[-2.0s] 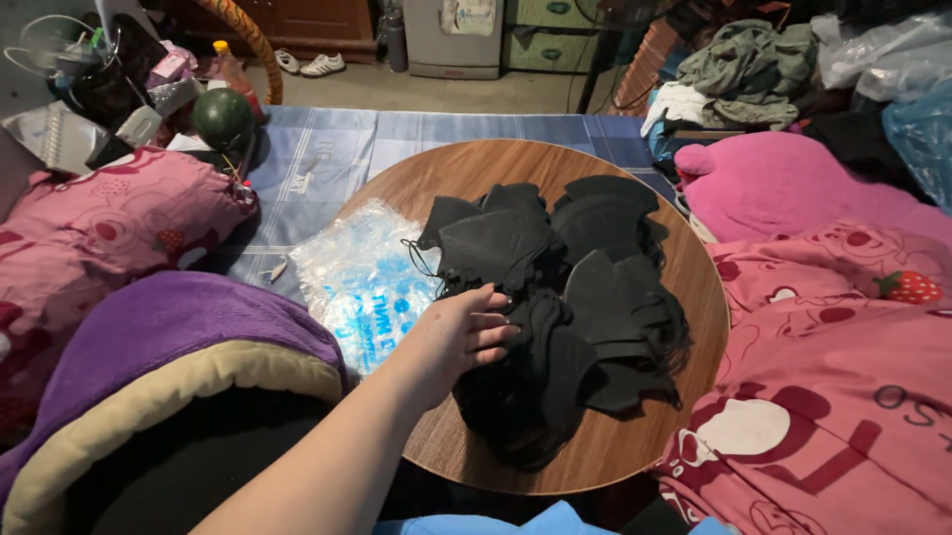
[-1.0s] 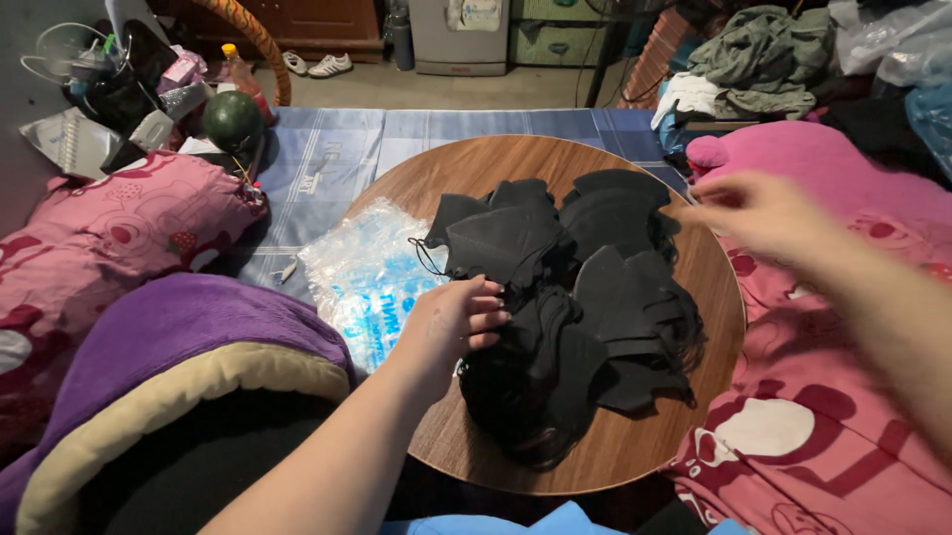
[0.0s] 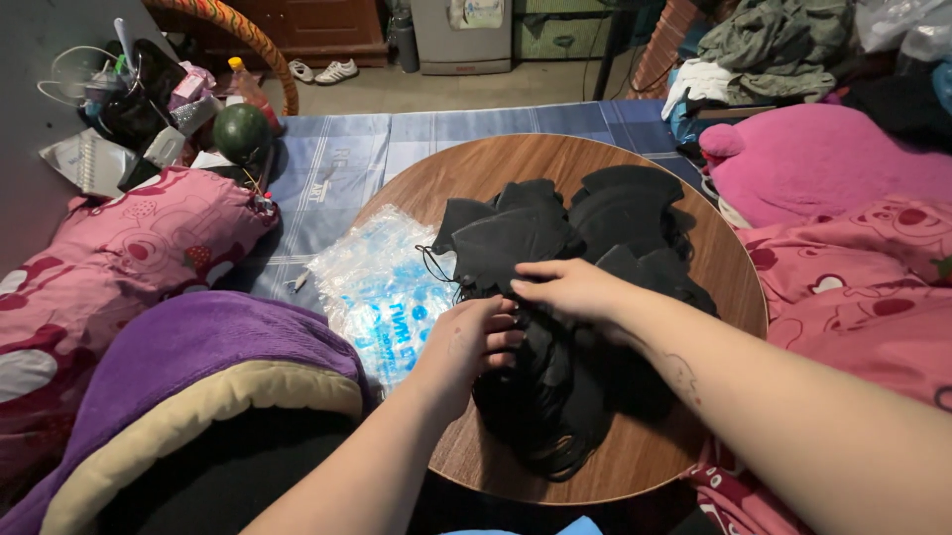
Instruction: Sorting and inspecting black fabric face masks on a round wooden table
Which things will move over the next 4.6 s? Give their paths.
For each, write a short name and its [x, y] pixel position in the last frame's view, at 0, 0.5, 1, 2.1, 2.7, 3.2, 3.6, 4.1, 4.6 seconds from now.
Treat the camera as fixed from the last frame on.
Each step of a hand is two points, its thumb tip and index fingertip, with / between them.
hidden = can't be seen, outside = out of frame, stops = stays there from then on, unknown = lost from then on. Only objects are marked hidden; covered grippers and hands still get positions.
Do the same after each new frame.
stack of black face masks: [509, 245] [505, 243] [494, 247] [629, 288] [602, 282] stops
black fabric face mask: hidden hidden hidden hidden [633, 278] [631, 281] [572, 271] [540, 296] [522, 285]
left hand: [508, 298]/[513, 306] [507, 290]/[512, 295] [564, 326]/[554, 313] [480, 280]/[491, 280] [480, 284]/[491, 284] [489, 286]/[497, 286] [518, 248]/[547, 273] [530, 266]/[558, 290] [499, 266]/[512, 279]
right hand: [507, 293]/[510, 274] [534, 261]/[541, 237] [494, 281]/[495, 266] [651, 259]/[663, 244] [627, 299]/[656, 254] [632, 274]/[665, 235] [593, 240]/[598, 225] [548, 300]/[566, 280] [601, 280]/[624, 252]

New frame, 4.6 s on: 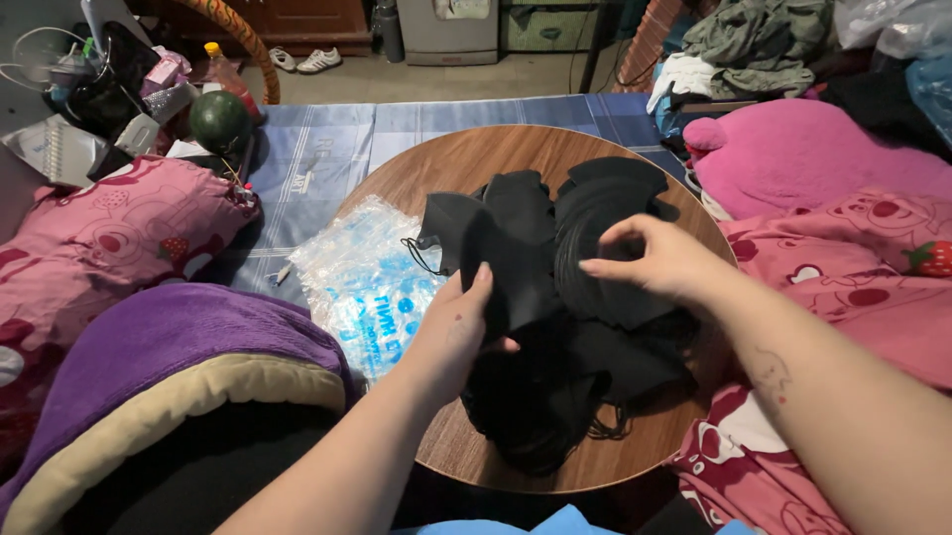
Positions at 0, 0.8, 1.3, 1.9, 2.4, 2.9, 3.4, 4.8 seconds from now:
black fabric face mask: [509, 275] [502, 275] [504, 278] [500, 279] [505, 281] [515, 287] [526, 293] [478, 267]
black fabric face mask: hidden [621, 276] [619, 255] [615, 274] [585, 242] [535, 285] [533, 290] hidden
left hand: [485, 256]/[499, 269] [480, 253]/[496, 269] [483, 260]/[496, 279] [476, 260]/[490, 277] [492, 250]/[508, 263] [484, 232]/[541, 264] [529, 270]/[538, 288] [443, 249]/[465, 267]
right hand: [588, 271]/[610, 242] [623, 272]/[643, 232] [637, 215]/[645, 202] [638, 245]/[644, 236] [598, 208]/[611, 187] [541, 255]/[552, 237] [540, 256]/[556, 234] [603, 301]/[628, 246]

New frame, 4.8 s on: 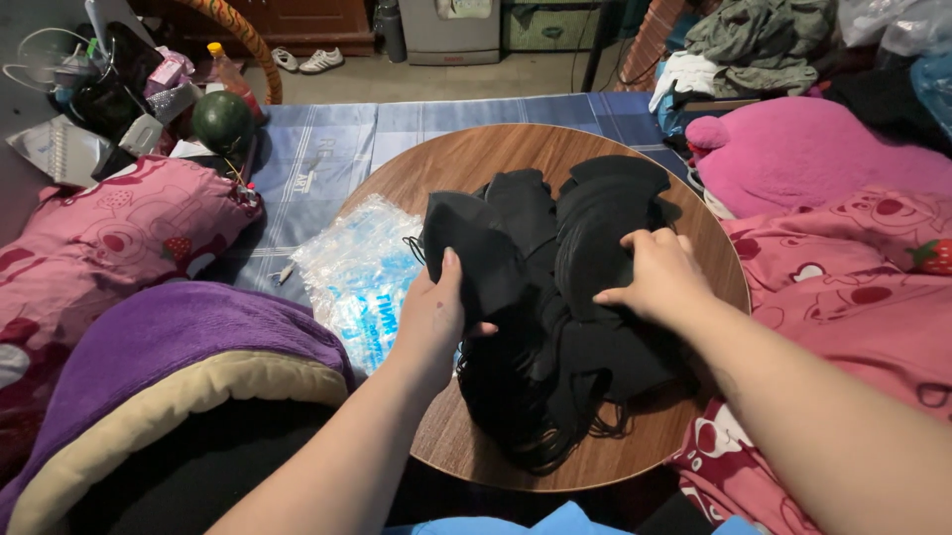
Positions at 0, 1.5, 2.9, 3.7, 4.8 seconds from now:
black fabric face mask: [479, 265] [500, 277] [534, 300] [497, 270] [502, 275]
black fabric face mask: [613, 265] [578, 228] [537, 297] hidden hidden
black fabric face mask: hidden hidden hidden [614, 268] [614, 234]
left hand: [445, 247]/[466, 265] [490, 250]/[502, 263] [546, 270]/[552, 299] [459, 241]/[491, 278] [478, 239]/[505, 275]
right hand: [604, 300]/[629, 244] [608, 190]/[602, 185] [532, 260]/[526, 204] [575, 267]/[588, 239] [632, 196]/[635, 181]

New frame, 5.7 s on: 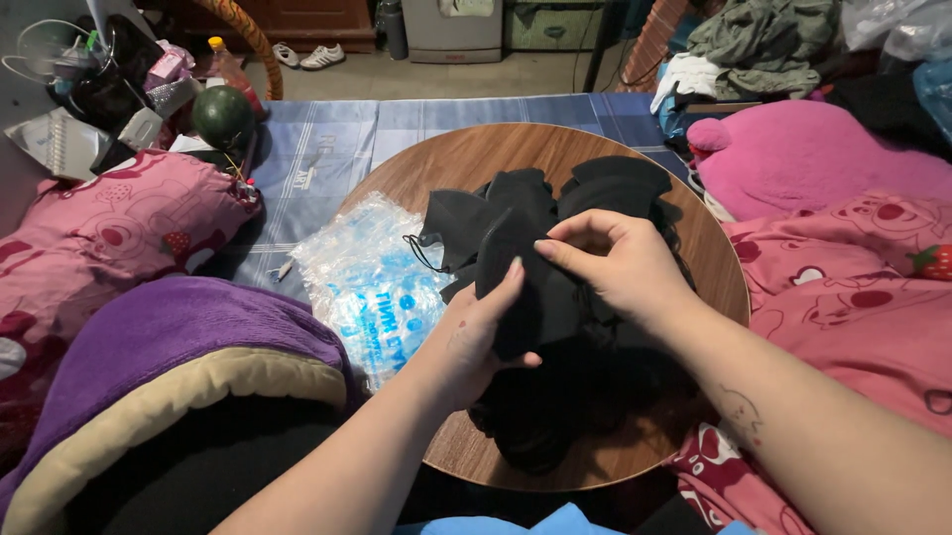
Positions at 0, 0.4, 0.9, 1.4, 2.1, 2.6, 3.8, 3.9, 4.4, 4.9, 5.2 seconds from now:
black fabric face mask: [520, 287] [527, 292] [531, 304] [499, 260] [502, 275] [505, 277] [504, 280] [504, 280] hidden hidden hidden
black fabric face mask: hidden hidden hidden hidden [608, 264] [607, 265] [614, 243] [617, 227] [537, 275] [533, 286] [534, 291]
left hand: [522, 252]/[542, 276] [529, 260]/[547, 283] [543, 274]/[552, 315] [469, 226]/[500, 264] [474, 238]/[494, 269] [478, 238]/[495, 274] [476, 241]/[498, 275] [478, 241]/[500, 276] [472, 226]/[534, 266] [513, 241]/[543, 273] [527, 257]/[546, 281]
right hand: [543, 250]/[547, 236] [547, 239]/[530, 218] [517, 270]/[498, 244] [585, 273]/[574, 249] [601, 287]/[624, 226] [608, 277]/[629, 231] [647, 209]/[650, 197] [650, 195]/[652, 183] [555, 233]/[559, 216] [546, 251]/[547, 235] [541, 242]/[539, 222]

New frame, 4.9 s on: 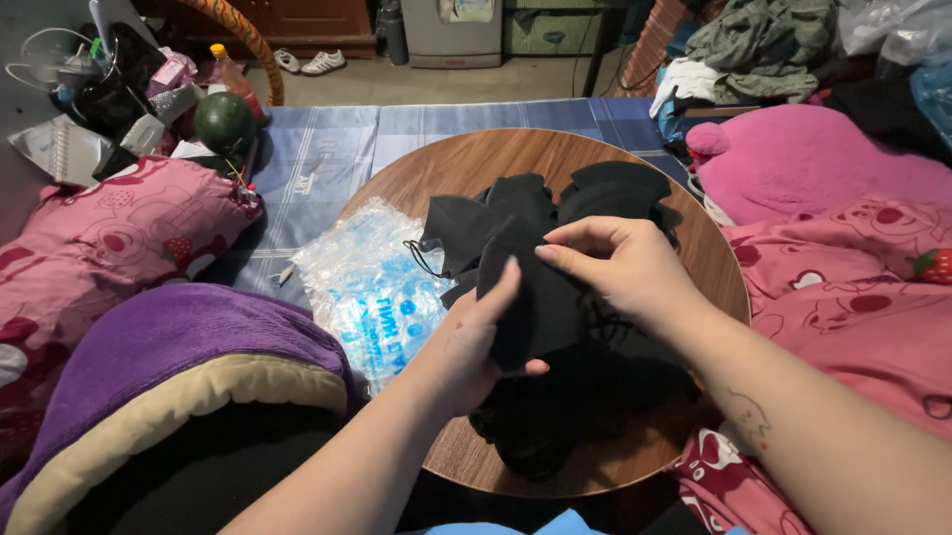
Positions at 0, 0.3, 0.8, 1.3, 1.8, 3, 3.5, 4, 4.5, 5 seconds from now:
black fabric face mask: hidden hidden [536, 315] [501, 271] [514, 282] [516, 291] hidden hidden hidden [530, 301]
black fabric face mask: hidden hidden hidden hidden [608, 261] [608, 232] [529, 269] [520, 284] [522, 288] [530, 297]
left hand: [512, 247]/[542, 278] [526, 263]/[545, 286] [550, 285]/[547, 315] [464, 237]/[498, 277] [486, 245]/[514, 284] [487, 254]/[518, 293] [455, 232]/[515, 266] [447, 230]/[515, 270] [510, 257]/[534, 287] [535, 269]/[537, 302]
right hand: [545, 256]/[546, 241] [540, 247]/[538, 227] [518, 275]/[506, 246] [576, 289]/[566, 254] [591, 277]/[614, 219] [641, 202]/[647, 190] [555, 244]/[560, 221] [543, 259]/[546, 238] [540, 261]/[544, 241] [529, 264]/[528, 239]

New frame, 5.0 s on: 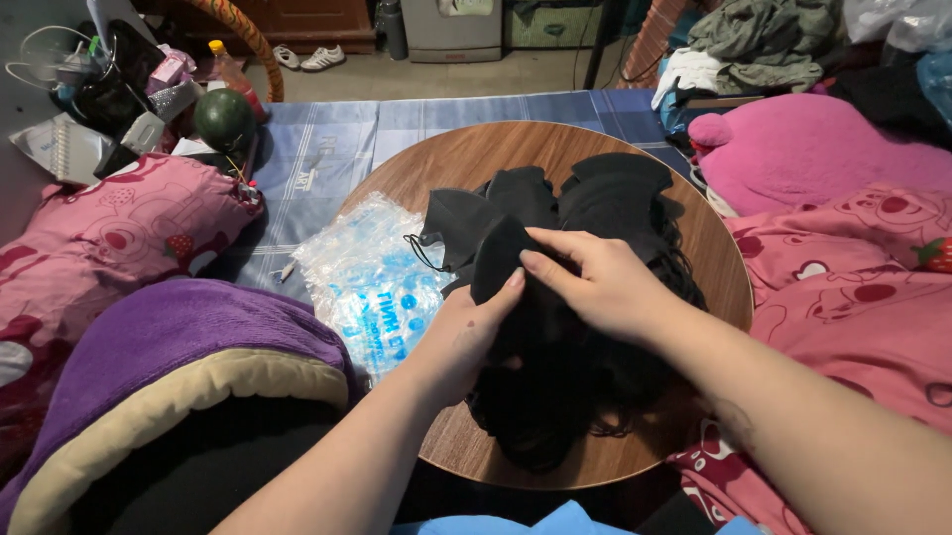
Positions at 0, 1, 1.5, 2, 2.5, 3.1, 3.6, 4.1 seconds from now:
black fabric face mask: [528, 294] [514, 276] [510, 275] [500, 270] hidden hidden hidden [532, 307]
black fabric face mask: hidden [607, 261] [606, 260] [610, 184] [516, 271] [520, 282] [525, 286] hidden
left hand: [532, 261]/[536, 295] [505, 248]/[505, 277] [503, 248]/[504, 276] [492, 244]/[503, 272] [434, 227]/[503, 263] [463, 217]/[524, 259] [529, 259]/[536, 287] [558, 278]/[548, 306]
right hand: [527, 256]/[526, 231] [597, 292]/[618, 228] [612, 239]/[620, 232] [645, 170]/[651, 161] [536, 244]/[544, 220] [532, 260]/[536, 237] [534, 250]/[529, 222] [513, 258]/[502, 222]

